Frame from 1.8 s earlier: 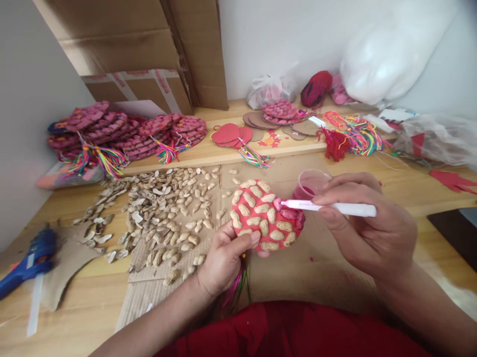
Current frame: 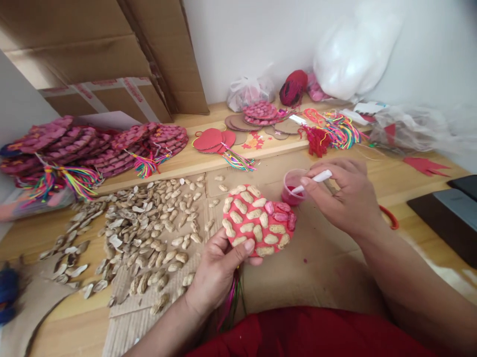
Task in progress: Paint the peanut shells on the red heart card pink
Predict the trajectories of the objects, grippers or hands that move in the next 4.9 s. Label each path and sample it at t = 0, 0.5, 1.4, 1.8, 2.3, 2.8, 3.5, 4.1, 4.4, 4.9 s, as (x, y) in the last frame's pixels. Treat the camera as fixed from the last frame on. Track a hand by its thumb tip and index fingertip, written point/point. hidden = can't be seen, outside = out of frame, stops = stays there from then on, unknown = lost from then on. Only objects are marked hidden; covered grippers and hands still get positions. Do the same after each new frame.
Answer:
white marker with pink tip: (311, 182) (325, 178) (321, 199) (321, 202) (322, 205) (328, 202) (330, 201) (325, 207) (324, 206) (331, 202)
right hand: (303, 180)/(306, 179) (317, 177)/(320, 175) (314, 199)/(311, 197) (314, 202)/(309, 200) (315, 208)/(312, 206) (317, 203)/(313, 202) (321, 202)/(318, 202) (311, 212)/(310, 207) (315, 209)/(313, 207) (322, 205)/(319, 202)

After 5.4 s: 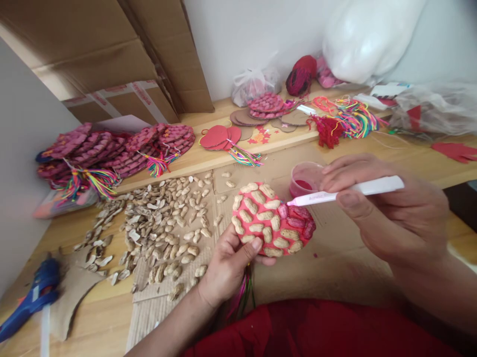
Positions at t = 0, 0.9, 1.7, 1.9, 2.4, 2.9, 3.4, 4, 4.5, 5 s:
red heart card with peanut shells: (271, 221) (271, 219) (266, 217) (266, 218) (265, 218) (264, 217) stops
white marker with pink tip: (346, 193) (347, 193) (330, 200) (318, 203) (316, 203) (315, 202) (308, 207) (313, 208) (306, 217) (312, 220)
right hand: (333, 195)/(330, 193) (337, 195)/(334, 191) (321, 202)/(317, 200) (307, 206)/(304, 205) (305, 207)/(302, 204) (305, 208)/(302, 202) (301, 211)/(295, 205) (302, 212)/(298, 204) (295, 222)/(290, 215) (295, 218)/(294, 216)

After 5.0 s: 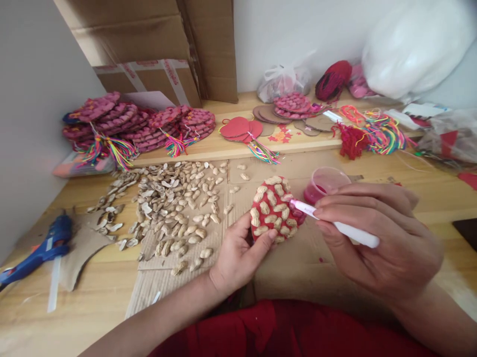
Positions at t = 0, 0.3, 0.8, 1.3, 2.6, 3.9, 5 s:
white marker with pink tip: (335, 222) (326, 223) (329, 221) (345, 210) (365, 204) (373, 177) (337, 185)
left hand: (277, 232)/(276, 218) (276, 231)/(274, 218) (277, 231)/(274, 219) (276, 231)/(275, 219) (275, 230)/(273, 217) (271, 225)/(266, 209) (274, 227)/(272, 215)
right hand: (315, 218)/(317, 215) (309, 224)/(310, 218) (310, 221)/(310, 216) (328, 212)/(328, 206) (349, 209)/(351, 201) (363, 174)/(369, 170) (329, 180)/(333, 182)

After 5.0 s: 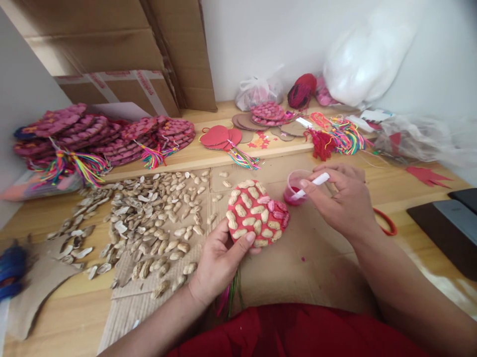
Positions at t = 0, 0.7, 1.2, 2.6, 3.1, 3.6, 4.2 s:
white marker with pink tip: (310, 186) (326, 181) (324, 207) (312, 205) (313, 206) (307, 205) (313, 206)
right hand: (303, 182)/(307, 184) (319, 177)/(323, 176) (312, 208)/(313, 204) (299, 209)/(302, 203) (299, 209)/(303, 203) (296, 209)/(299, 203) (301, 209)/(304, 203)

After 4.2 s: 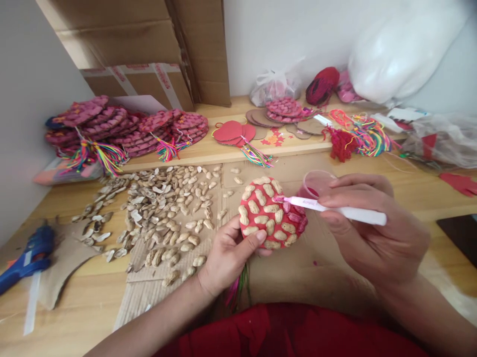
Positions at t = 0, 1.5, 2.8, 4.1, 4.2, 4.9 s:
white marker with pink tip: (335, 209) (322, 223) (316, 219) (332, 209) (332, 210) (339, 204)
left hand: (266, 233)/(266, 220) (271, 239)/(269, 241) (272, 236)/(272, 236) (272, 238)/(272, 239) (273, 241)/(271, 240) (271, 237)/(271, 238)
right hand: (320, 211)/(325, 205) (303, 224)/(306, 216) (302, 221)/(304, 213) (320, 211)/(322, 205) (318, 210)/(321, 203) (326, 206)/(330, 198)

